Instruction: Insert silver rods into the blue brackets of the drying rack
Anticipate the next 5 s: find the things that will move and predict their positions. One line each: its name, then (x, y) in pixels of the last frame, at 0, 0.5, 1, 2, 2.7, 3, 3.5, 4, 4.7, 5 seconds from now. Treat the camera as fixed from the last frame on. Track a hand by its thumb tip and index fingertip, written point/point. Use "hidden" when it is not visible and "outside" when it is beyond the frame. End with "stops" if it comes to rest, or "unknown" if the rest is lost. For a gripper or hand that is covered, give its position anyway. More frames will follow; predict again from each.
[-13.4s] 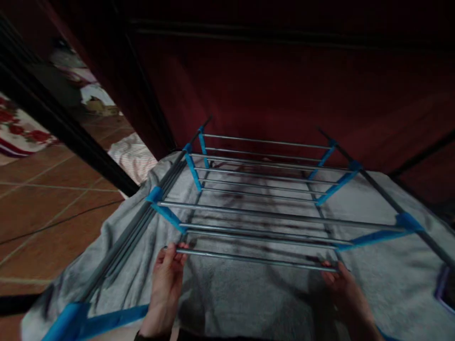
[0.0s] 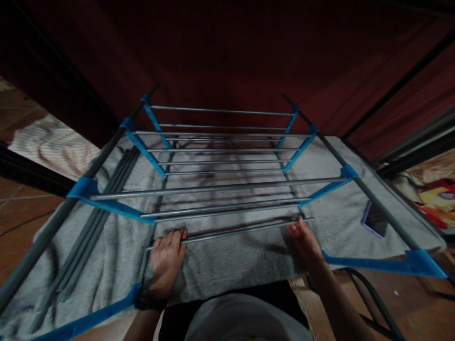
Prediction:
left hand: (184, 238)/(184, 235) (182, 238)/(184, 235) (181, 241)/(184, 233) (182, 241)/(186, 232) (192, 242)/(191, 238) stops

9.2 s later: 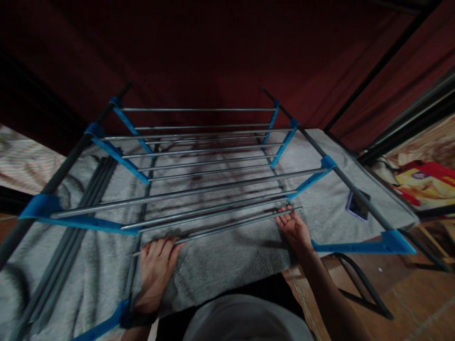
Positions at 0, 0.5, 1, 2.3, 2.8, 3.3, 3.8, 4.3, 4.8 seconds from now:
left hand: (180, 247)/(179, 240) (180, 247)/(179, 241) (164, 247)/(164, 245) unknown

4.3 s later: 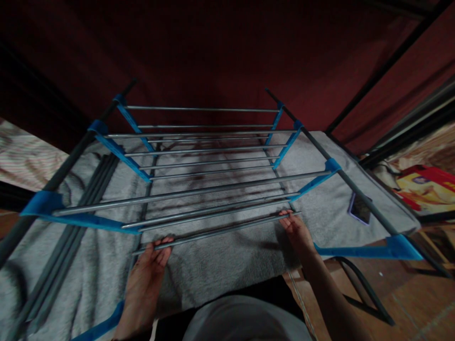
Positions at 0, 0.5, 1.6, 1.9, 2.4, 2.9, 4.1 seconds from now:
left hand: (154, 242)/(159, 243) (162, 245)/(163, 246) (177, 251)/(176, 240) (173, 252)/(174, 248) stops

